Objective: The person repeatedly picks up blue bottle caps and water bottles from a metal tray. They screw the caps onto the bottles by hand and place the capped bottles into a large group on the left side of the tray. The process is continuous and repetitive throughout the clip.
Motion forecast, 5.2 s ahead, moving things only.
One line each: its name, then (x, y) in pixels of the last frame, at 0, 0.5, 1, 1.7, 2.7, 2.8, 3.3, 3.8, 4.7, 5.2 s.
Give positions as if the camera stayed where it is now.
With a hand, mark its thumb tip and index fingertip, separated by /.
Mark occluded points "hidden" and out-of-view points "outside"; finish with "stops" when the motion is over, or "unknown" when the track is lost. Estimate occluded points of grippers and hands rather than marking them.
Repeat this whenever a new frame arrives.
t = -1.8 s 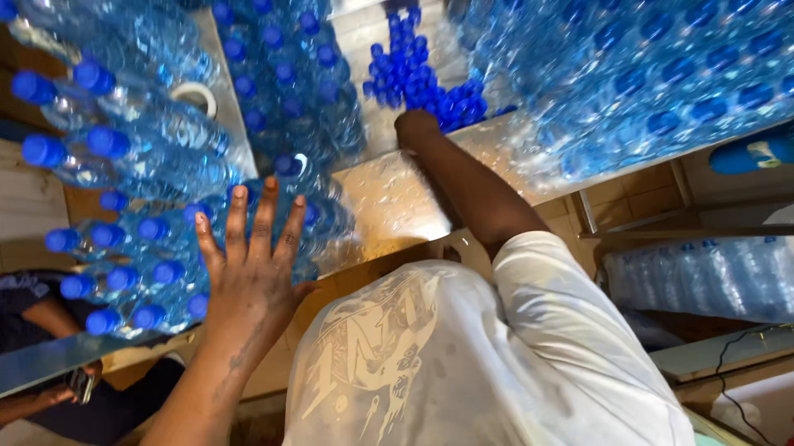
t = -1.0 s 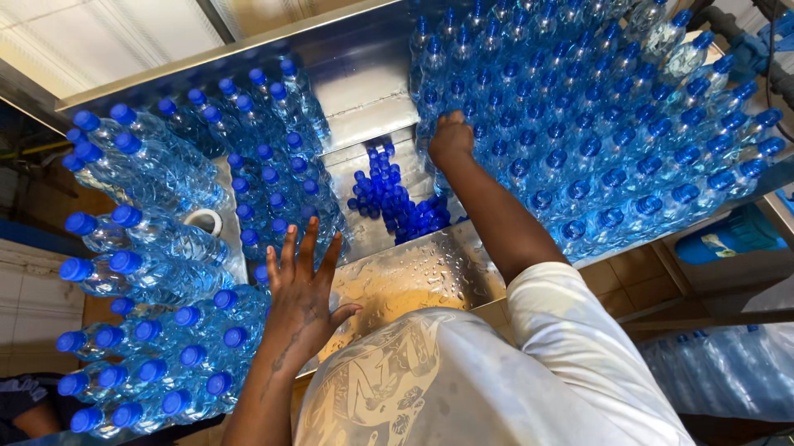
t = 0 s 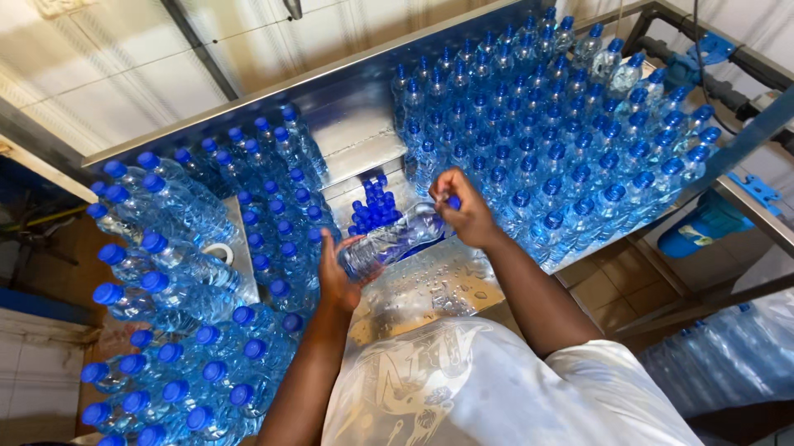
clear water bottle: (395, 242) (398, 248) (387, 248) (380, 254) (329, 373) (310, 379) (306, 369) stops
blue bottle cap: (453, 202) (443, 218) (438, 218) (436, 228) (316, 357) (305, 372) (276, 370) stops
pile of blue bottle caps: (375, 208) (375, 208) (375, 208) (375, 208) (375, 208) (375, 208) (375, 208) (387, 215) (429, 205) (432, 210)
left hand: (321, 234)/(355, 238) (359, 251)/(353, 248) (335, 253)/(343, 266) (355, 279)/(333, 266) (296, 402)/(291, 366) (305, 406)/(294, 352) (309, 409)/(297, 381) (295, 421)/(297, 376) (398, 247)/(383, 242) (422, 239)/(398, 258)
right hand: (434, 204)/(434, 193) (438, 218)/(421, 204) (425, 226)/(425, 210) (432, 231)/(434, 241) (303, 383)/(301, 362) (292, 398)/(305, 375) (391, 328)/(387, 302) (351, 267)/(349, 241) (424, 231)/(423, 218) (459, 274)/(461, 266)

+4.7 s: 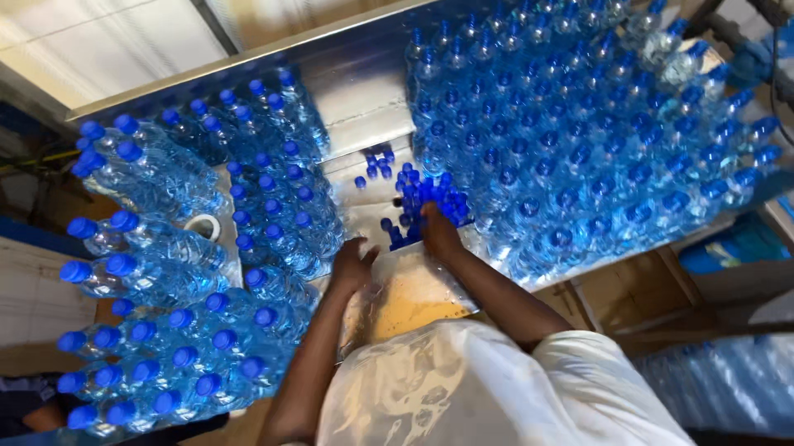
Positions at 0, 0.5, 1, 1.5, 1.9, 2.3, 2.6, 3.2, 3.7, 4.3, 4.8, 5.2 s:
clear water bottle: hidden (433, 149) (433, 149) (433, 149) (431, 145) (396, 219) (417, 262) (424, 265) (424, 258) (425, 265) (419, 257) (402, 273)
blue bottle cap: hidden (463, 272) (471, 270) (468, 271) (469, 269) hidden hidden hidden (410, 224) (438, 220) (462, 216) (466, 258)
left hand: (384, 245)/(369, 237) (412, 235)/(387, 251) (404, 195)/(374, 200) (385, 156)/(371, 156) (464, 134)/(424, 111) (419, 215)/(389, 186) (448, 268)/(418, 228) (463, 271)/(435, 237) (455, 267)/(431, 243) (467, 275)/(445, 255) (361, 252)/(384, 246) (348, 259)/(358, 271)
right hand: (415, 227)/(415, 212) (447, 277)/(451, 269) (451, 272)/(452, 269) (452, 275)/(451, 273) (450, 264)/(449, 269) (441, 241)/(436, 239) (372, 232)/(371, 232) (393, 257)/(388, 262) (387, 224)/(384, 225) (407, 269)/(414, 253) (467, 225)/(449, 224) (452, 270)/(446, 240)

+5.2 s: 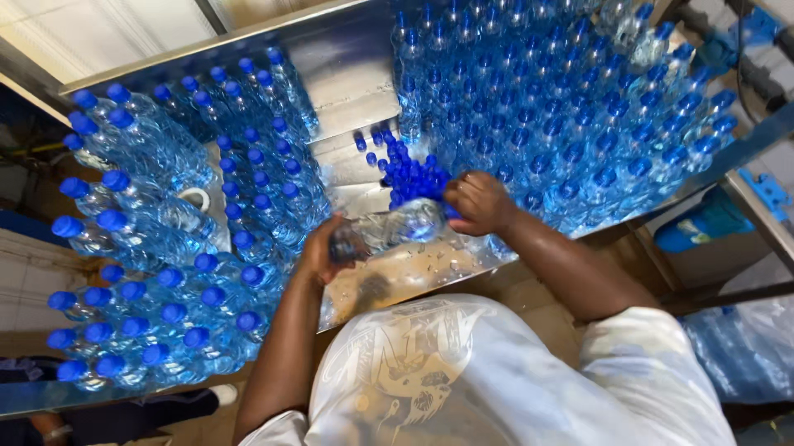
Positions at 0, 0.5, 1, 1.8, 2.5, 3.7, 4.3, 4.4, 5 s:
clear water bottle: (391, 229) (377, 227) (354, 213) (295, 235) (291, 224) hidden hidden hidden hidden
clear water bottle: hidden hidden hidden hidden hidden (514, 218) (437, 252) (420, 240) (410, 240)
blue bottle cap: (452, 211) (442, 214) (406, 172) (273, 206) hidden hidden hidden hidden hidden
blue bottle cap: hidden hidden hidden hidden hidden hidden (486, 227) (482, 223) (461, 196)
left hand: (339, 214)/(349, 228) (320, 212)/(334, 223) (329, 256)/(294, 211) (300, 274)/(289, 245) (282, 244)/(265, 200) (377, 263)/(367, 214) (396, 220)/(419, 233) (375, 215)/(411, 230) (384, 272)/(383, 245)
right hand: (437, 219)/(433, 193) (434, 232)/(449, 209) (403, 162)/(399, 174) (334, 196)/(335, 189) (300, 259)/(297, 224) (522, 205)/(528, 201) (483, 229)/(475, 224) (472, 214)/(457, 207) (456, 201)/(458, 200)

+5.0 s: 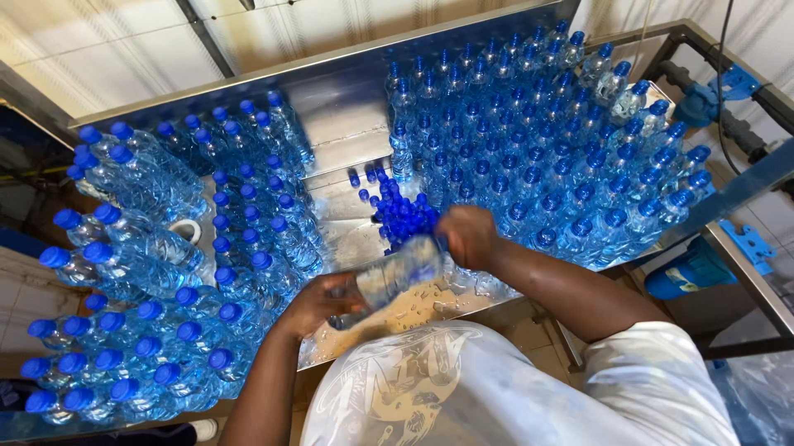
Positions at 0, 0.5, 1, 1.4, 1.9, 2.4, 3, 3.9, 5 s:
clear water bottle: (388, 280) (386, 269) (335, 285) (277, 321) hidden hidden hidden hidden hidden
clear water bottle: hidden hidden hidden hidden (470, 246) (478, 258) (445, 268) (372, 278) (362, 266)
blue bottle cap: (440, 239) (442, 238) (353, 263) (278, 306) hidden hidden hidden hidden hidden
left hand: (360, 312)/(361, 284) (363, 315)/(361, 268) (300, 313)/(302, 260) (264, 304)/(271, 263) (326, 309)/(325, 268) (355, 296)/(351, 255) (367, 293)/(363, 252) (336, 270)/(337, 276) (313, 256)/(323, 255)
right hand: (435, 244)/(438, 243) (448, 229)/(444, 244) (341, 272)/(351, 256) (265, 327)/(264, 296) (367, 231)/(366, 231) (461, 216)/(475, 208) (457, 247)/(458, 236) (434, 236)/(424, 250) (439, 247)/(431, 228)

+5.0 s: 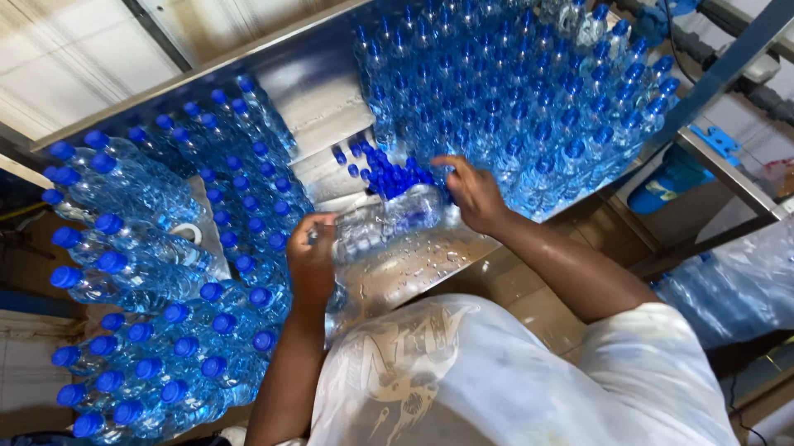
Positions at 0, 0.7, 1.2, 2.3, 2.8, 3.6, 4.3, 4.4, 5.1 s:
clear water bottle: (386, 224) (383, 258) (351, 299) (326, 280) hidden hidden hidden hidden hidden
clear water bottle: hidden hidden hidden (462, 179) (458, 176) (397, 233) (395, 236) (388, 233) (392, 248)
blue bottle cap: (445, 196) (447, 232) (397, 262) hidden hidden hidden hidden hidden hidden
blue bottle cap: hidden hidden hidden hidden hidden (444, 186) (446, 199) (440, 201) (446, 220)
left hand: (333, 227)/(342, 225) (351, 291)/(343, 268) (326, 349)/(322, 302) (350, 305)/(326, 252) (382, 292)/(365, 237) (332, 218)/(374, 221) (348, 234)/(349, 247) (345, 232)/(340, 238) (337, 234)/(342, 243)
right hand: (453, 193)/(440, 179) (447, 227)/(441, 239) (368, 278)/(373, 268) (387, 211)/(385, 205) (448, 149)/(454, 140) (451, 170)/(429, 179) (442, 197)/(431, 196) (440, 195)/(428, 199) (452, 241)/(447, 217)

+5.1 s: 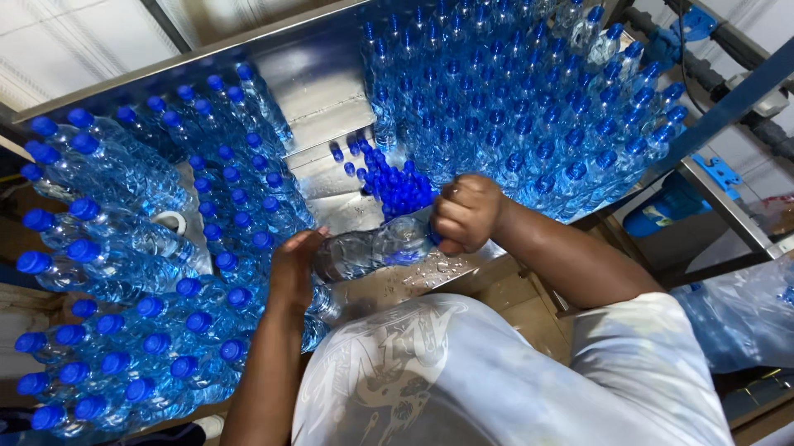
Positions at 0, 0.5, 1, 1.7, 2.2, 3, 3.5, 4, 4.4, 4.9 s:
clear water bottle: (378, 248) (385, 226) (323, 262) (322, 251) (322, 251) (322, 251) (322, 251) (322, 251) (322, 251) hidden
clear water bottle: hidden hidden hidden (386, 119) (386, 119) (382, 120) (378, 124) (340, 109) (286, 177) (316, 185)
blue bottle cap: (435, 228) (364, 228) (306, 228) hidden hidden (304, 228) (304, 228) (304, 228) (304, 228) hidden
blue bottle cap: hidden hidden hidden hidden hidden hidden hidden hidden (313, 112) (337, 113)
left hand: (320, 231)/(326, 241) (375, 253)/(359, 232) (292, 248)/(260, 220) (323, 251)/(317, 211) (318, 252)/(318, 250) (327, 266)/(305, 231) (330, 267)/(303, 230) (270, 218)/(260, 200) (233, 216)/(244, 211) (272, 222)/(296, 215)
right hand: (439, 251)/(437, 223) (414, 168)/(415, 189) (290, 236)/(295, 229) (329, 162)/(318, 154) (367, 161)/(367, 159) (370, 82)/(370, 82) (369, 97)/(371, 92) (354, 64)/(346, 59) (292, 87)/(286, 104) (332, 88)/(307, 93)

